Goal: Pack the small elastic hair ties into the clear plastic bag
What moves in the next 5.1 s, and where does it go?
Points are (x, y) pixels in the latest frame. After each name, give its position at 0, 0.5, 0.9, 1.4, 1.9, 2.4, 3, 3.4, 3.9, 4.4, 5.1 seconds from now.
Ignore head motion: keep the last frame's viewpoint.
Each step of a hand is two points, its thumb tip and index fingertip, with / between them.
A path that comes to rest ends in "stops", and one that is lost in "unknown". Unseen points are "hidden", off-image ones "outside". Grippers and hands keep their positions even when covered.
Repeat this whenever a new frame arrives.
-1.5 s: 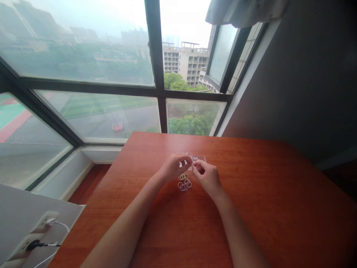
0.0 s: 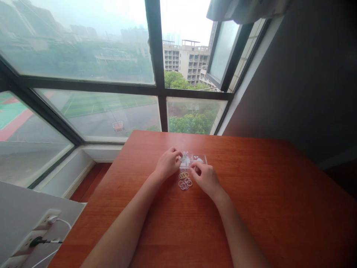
small pale hair tie: hidden hidden hidden hidden hidden (188, 173) (194, 161) (190, 159) hidden hidden hidden
left hand: (178, 159)/(183, 158) (177, 158)/(182, 156) (178, 157)/(182, 156) (178, 158)/(182, 156) (178, 157)/(183, 156) (179, 158)/(183, 157) (193, 165)/(194, 163) (190, 159)/(189, 159) (178, 154)/(179, 154) stops
right hand: (192, 170)/(190, 169) (189, 176)/(187, 174) (190, 174)/(189, 175) (189, 175)/(190, 177) (190, 173)/(190, 173) (189, 174)/(190, 176) (196, 163)/(194, 165) (197, 161)/(197, 162) (198, 161)/(198, 161) (194, 173)/(193, 174) (193, 182)/(190, 183)

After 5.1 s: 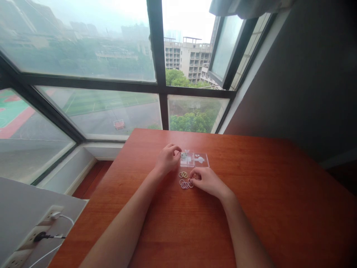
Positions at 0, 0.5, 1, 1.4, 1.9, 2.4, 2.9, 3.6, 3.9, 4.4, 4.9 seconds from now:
small pink hair tie: (190, 180) (191, 180) (189, 176) (196, 159) (196, 160) (187, 153) hidden hidden hidden hidden hidden
small purple hair tie: hidden hidden hidden (184, 185) (184, 185) (184, 185) (184, 185) (184, 185) (184, 182) (188, 171) (190, 156)
left hand: (179, 153)/(181, 153) (179, 154)/(181, 153) (180, 154)/(182, 153) (195, 159)/(195, 160) (197, 162)/(194, 164) (185, 155)/(185, 156) (186, 154)/(187, 154) (180, 151)/(182, 150) (179, 152)/(182, 152) (179, 153)/(183, 152) (186, 156)/(188, 156)
right hand: (194, 181)/(191, 181) (194, 181)/(191, 183) (192, 176)/(191, 178) (199, 161)/(199, 162) (198, 162)/(198, 162) (197, 163)/(197, 164) (194, 166)/(193, 167) (186, 180)/(183, 181) (188, 183)/(186, 185) (191, 171)/(190, 174) (194, 165)/(195, 168)

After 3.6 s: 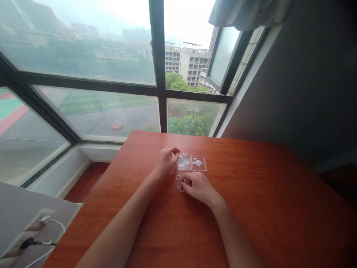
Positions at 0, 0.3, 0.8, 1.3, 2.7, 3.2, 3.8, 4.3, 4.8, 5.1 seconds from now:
small purple hair tie: (182, 188) (182, 185) (186, 174) (188, 159) hidden hidden hidden hidden hidden hidden
small purple hair tie: hidden hidden (183, 189) (183, 189) (183, 189) (183, 184) (185, 179) (196, 162) (195, 162) (186, 155)
left hand: (178, 154)/(180, 153) (177, 155)/(180, 155) (177, 156)/(181, 155) (184, 159)/(186, 159) (185, 156)/(186, 156) (179, 155)/(181, 154) (180, 155)/(182, 155) (186, 156)/(186, 157) (194, 162)/(193, 164) (184, 157)/(184, 158)
right hand: (183, 184)/(181, 184) (185, 186)/(184, 188) (188, 175)/(187, 177) (192, 169)/(192, 171) (192, 168)/(191, 170) (186, 182)/(184, 184) (187, 179)/(185, 181) (197, 163)/(197, 163) stops

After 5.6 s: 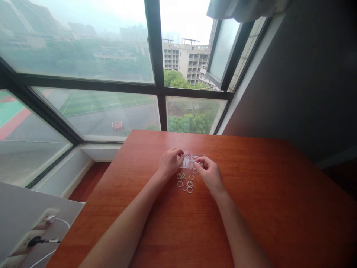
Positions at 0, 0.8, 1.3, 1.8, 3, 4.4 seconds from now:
small pink hair tie: (185, 188) (184, 185) (184, 180) (194, 162) hidden hidden
left hand: (184, 156)/(184, 156) (179, 154)/(181, 155) (180, 156)/(182, 156) (194, 162)/(193, 164) (180, 156)/(182, 154) (177, 159)/(178, 159)
right hand: (194, 163)/(195, 163) (188, 186)/(184, 187) (187, 180)/(185, 182) (197, 164)/(196, 164) (201, 162)/(200, 162) (192, 182)/(191, 184)

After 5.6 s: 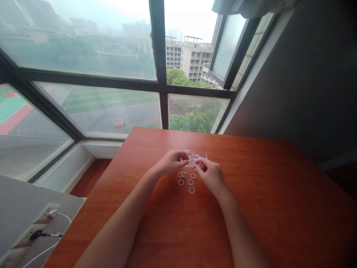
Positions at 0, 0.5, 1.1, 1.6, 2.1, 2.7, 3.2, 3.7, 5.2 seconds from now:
small pale pink hair tie: (191, 182) (191, 182) (191, 181) (190, 173) (195, 164) hidden hidden hidden hidden
small pink hair tie: (181, 182) (181, 182) (181, 182) (181, 182) (181, 182) (181, 182) (181, 182) (181, 182) (193, 162)
left hand: (190, 162)/(188, 164) (181, 158)/(181, 159) (180, 156)/(181, 157) (182, 155)/(182, 157) (195, 165)/(193, 167) (182, 158)/(181, 160) (180, 157)/(180, 158) (180, 157)/(181, 157) (190, 164)/(189, 167)
right hand: (196, 166)/(195, 166) (196, 167)/(195, 168) (194, 180)/(192, 182) (192, 173)/(191, 174) (196, 165)/(195, 166) (197, 166)/(196, 166) (196, 170)/(194, 171) (188, 181)/(184, 182) (198, 164)/(197, 165)

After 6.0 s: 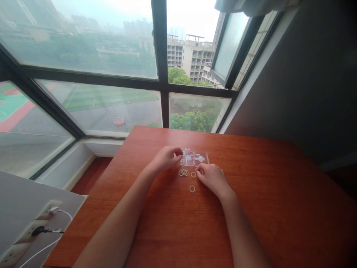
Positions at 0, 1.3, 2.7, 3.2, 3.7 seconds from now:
small white hair tie: (192, 188) (192, 188) (194, 180) (193, 171) (195, 161)
left hand: (182, 157)/(182, 158) (187, 159)/(187, 161) (182, 155)/(183, 156) (184, 155)/(184, 157) (194, 162)/(193, 165)
right hand: (200, 172)/(198, 172) (196, 168)/(194, 168) (196, 178)/(194, 179) (195, 172)/(194, 173) (197, 164)/(197, 165)

